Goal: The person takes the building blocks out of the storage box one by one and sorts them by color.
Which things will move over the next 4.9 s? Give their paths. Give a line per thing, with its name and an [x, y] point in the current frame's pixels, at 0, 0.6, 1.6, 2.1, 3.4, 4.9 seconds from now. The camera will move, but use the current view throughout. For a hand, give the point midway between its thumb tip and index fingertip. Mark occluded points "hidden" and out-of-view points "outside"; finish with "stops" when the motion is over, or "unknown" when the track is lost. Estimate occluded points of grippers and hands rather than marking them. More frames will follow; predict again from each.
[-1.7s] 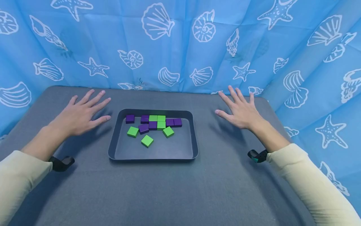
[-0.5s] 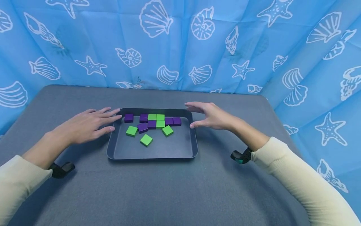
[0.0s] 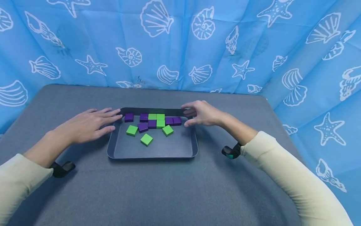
purple square block: [177, 121] [177, 121] [174, 120] [174, 120] [198, 114] [204, 118]
right hand: [185, 117] [180, 118] [178, 119] [177, 118] [202, 112] [207, 116]

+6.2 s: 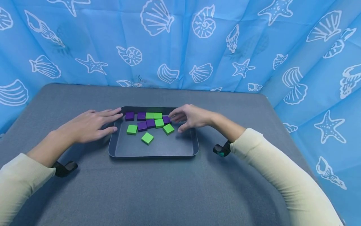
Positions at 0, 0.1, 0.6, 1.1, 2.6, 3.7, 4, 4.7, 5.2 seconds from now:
green square block: [169, 129] [169, 129] [169, 129] [168, 130] [205, 127] [211, 133] stops
right hand: [177, 125] [176, 126] [172, 127] [172, 127] [210, 126] [215, 133] [215, 133] [191, 115] [175, 116]

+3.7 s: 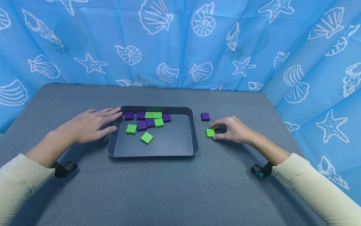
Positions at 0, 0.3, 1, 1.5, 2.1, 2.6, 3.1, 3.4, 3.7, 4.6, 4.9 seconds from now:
purple square block: [166, 117] [166, 117] [166, 117] [166, 117] [166, 118] [166, 118] [169, 116] [181, 108] [194, 103] [215, 113] [215, 117]
right hand: [215, 133] [215, 132] [190, 114] [175, 116] [169, 118] [169, 118] [174, 114] [185, 108] [199, 104] [220, 113] [220, 116]

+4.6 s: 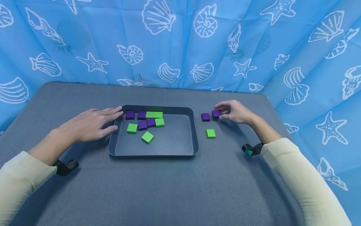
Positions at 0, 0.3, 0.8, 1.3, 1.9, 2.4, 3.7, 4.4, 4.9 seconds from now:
green square block: [147, 137] [147, 137] [147, 137] [147, 137] [147, 137] [147, 137] [147, 138] [145, 138] [156, 138]
right hand: [221, 113] [221, 117] [221, 117] [219, 115] [197, 111] [172, 125] [149, 136] [149, 135] [159, 136]

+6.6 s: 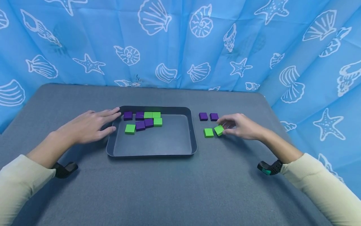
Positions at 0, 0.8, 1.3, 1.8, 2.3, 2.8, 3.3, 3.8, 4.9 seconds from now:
green square block: [158, 122] [158, 122] [158, 122] [158, 122] [158, 122] [158, 122] [157, 123] [157, 123] [181, 112]
right hand: [224, 129] [225, 132] [223, 131] [205, 118] [177, 118] [165, 122] [161, 123] [161, 122] [185, 110]

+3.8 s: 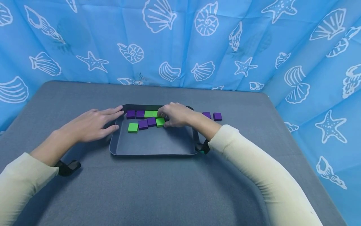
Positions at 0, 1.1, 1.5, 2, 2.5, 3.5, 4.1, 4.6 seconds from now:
green square block: [160, 122] [184, 111] [207, 109] [230, 121] [238, 130] [236, 132] [236, 132] hidden
right hand: [164, 121] [189, 110] [213, 107] [235, 119] [243, 129] [238, 127] [203, 108] [178, 113]

